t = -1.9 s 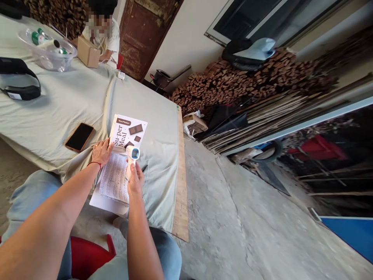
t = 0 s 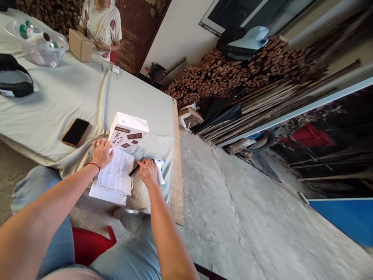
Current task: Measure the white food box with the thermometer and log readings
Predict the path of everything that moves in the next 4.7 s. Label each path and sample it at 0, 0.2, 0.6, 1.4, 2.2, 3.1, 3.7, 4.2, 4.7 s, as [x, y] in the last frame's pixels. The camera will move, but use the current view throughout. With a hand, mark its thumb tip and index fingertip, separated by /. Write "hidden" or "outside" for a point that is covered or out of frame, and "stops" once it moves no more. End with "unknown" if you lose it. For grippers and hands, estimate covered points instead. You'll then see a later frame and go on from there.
black pen: [135, 170] [135, 172] [134, 169] [144, 170] [144, 171] [143, 170] [145, 171] [144, 171] [137, 175]
left hand: [112, 151]/[112, 149] [121, 163]/[124, 162] [124, 166]/[127, 163] [124, 166]/[126, 164] [124, 166]/[126, 164] [124, 166]/[126, 164] [124, 166]/[128, 165] [124, 166]/[127, 165] [110, 149]/[107, 139]
right hand: [141, 166]/[136, 162] [142, 168]/[137, 167] [143, 169]/[140, 170] [132, 161]/[131, 164] [133, 161]/[132, 164] [133, 162]/[133, 164] [135, 162]/[134, 164] [134, 161]/[133, 164] [146, 169]/[141, 161]

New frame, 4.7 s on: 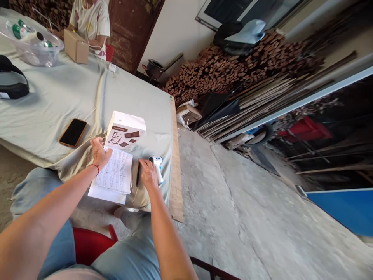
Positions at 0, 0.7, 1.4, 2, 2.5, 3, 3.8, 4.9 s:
white and blue infrared thermometer: [157, 166] [130, 151] [129, 149] [146, 157] [152, 166] stops
black pen: [138, 173] [138, 173] [138, 173] [138, 173] [138, 173] [147, 165] [141, 167] [141, 168]
left hand: [108, 149]/[105, 139] [109, 136]/[109, 135] [114, 139]/[109, 134] [113, 141]/[108, 132] [111, 150]/[111, 143] [122, 168]/[125, 163] stops
right hand: [145, 167]/[140, 160] [131, 156]/[128, 152] [128, 153]/[130, 150] [143, 161]/[148, 159] [134, 164]/[136, 160] [137, 161]/[135, 158] [129, 160]/[128, 162] [131, 161]/[129, 163]

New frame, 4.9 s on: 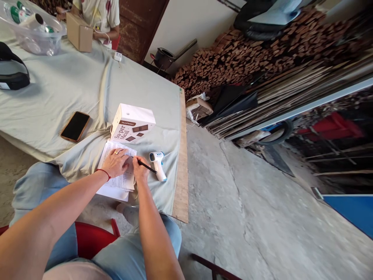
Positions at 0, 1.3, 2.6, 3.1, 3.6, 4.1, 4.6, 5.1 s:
white Super Meal food box: [133, 124] [133, 124] [132, 119] [135, 113] [140, 115] stops
white and blue infrared thermometer: [157, 164] [157, 164] [158, 154] [145, 139] [152, 142] [158, 145] [161, 153] [161, 153]
black pen: [146, 166] [148, 166] [144, 158] [144, 158] [144, 158] [144, 158] [144, 158] [160, 147]
left hand: [126, 164]/[128, 159] [126, 164]/[129, 160] [113, 138]/[109, 125] [124, 122]/[122, 122] [128, 127]/[126, 124] [126, 134]/[122, 118] [129, 143]/[128, 141] [128, 162]/[133, 153]
right hand: [136, 157]/[133, 159] [136, 157]/[134, 159] [154, 162]/[157, 158] [140, 148]/[137, 147] unknown

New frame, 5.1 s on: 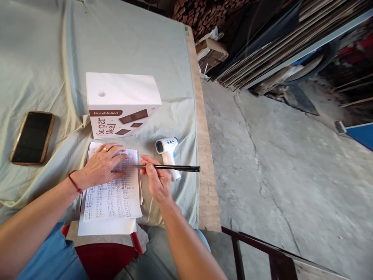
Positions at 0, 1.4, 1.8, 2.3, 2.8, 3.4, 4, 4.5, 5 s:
black pen: [169, 167] [156, 176] [156, 177] [156, 177] [158, 176] [161, 177] [162, 176] [164, 182] [142, 191]
left hand: [123, 171]/[128, 158] [124, 172]/[129, 159] [124, 172]/[129, 158] [124, 172]/[128, 157] [124, 173]/[129, 158] [124, 173]/[128, 158] [124, 173]/[128, 158] [125, 170]/[128, 160] [105, 132]/[99, 108]
right hand: [146, 163]/[138, 162] [135, 165]/[133, 166] [135, 165]/[133, 167] [135, 165]/[133, 167] [136, 164]/[134, 165] [138, 165]/[135, 166] [139, 165]/[137, 166] [145, 163]/[141, 163] [153, 161]/[140, 151]

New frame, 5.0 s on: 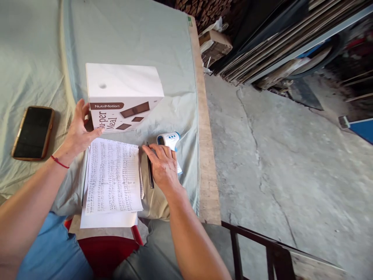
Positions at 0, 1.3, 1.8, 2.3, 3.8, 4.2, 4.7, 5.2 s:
white Super Meal food box: [122, 97] [128, 108] [129, 110] [123, 100] stops
white and blue infrared thermometer: [170, 145] [144, 149] [148, 149] [167, 143] [168, 146] stops
black pen: [150, 170] [150, 170] [150, 170] [150, 170] [159, 169] [159, 170] [163, 171] [160, 174]
left hand: [105, 127]/[99, 102] [115, 129]/[111, 119] [113, 133]/[102, 109] [109, 129]/[96, 107] [124, 164]/[127, 156] stops
right hand: [153, 156]/[140, 146] [144, 163]/[143, 147] [153, 165]/[147, 148] [162, 152]/[167, 144] [138, 160]/[135, 160] [137, 161]/[136, 161] [138, 162]/[138, 160] [137, 163]/[136, 163]

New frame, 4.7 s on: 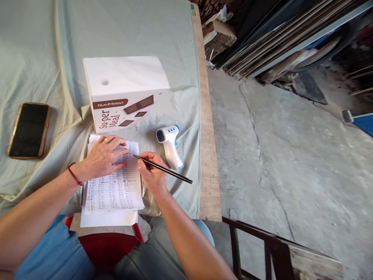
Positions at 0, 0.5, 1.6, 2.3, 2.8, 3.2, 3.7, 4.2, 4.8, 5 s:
black pen: [164, 169] [161, 172] [159, 171] [159, 171] [161, 171] [163, 171] [162, 171] [164, 170] [150, 171] [150, 171]
left hand: [123, 162]/[126, 154] [123, 161]/[125, 154] [123, 161]/[125, 154] [124, 161]/[125, 155] [124, 161]/[126, 155] [124, 162]/[126, 155] [124, 162]/[126, 155] [124, 162]/[126, 154] [111, 146]/[104, 145] [106, 134]/[79, 109]
right hand: [138, 160]/[138, 157] [137, 161]/[136, 161] [137, 160]/[135, 161] [138, 159]/[137, 160] [139, 160]/[137, 161] [141, 159]/[139, 161] [140, 159]/[139, 161] [142, 159]/[141, 161] [152, 159]/[142, 146] [152, 161]/[139, 147]

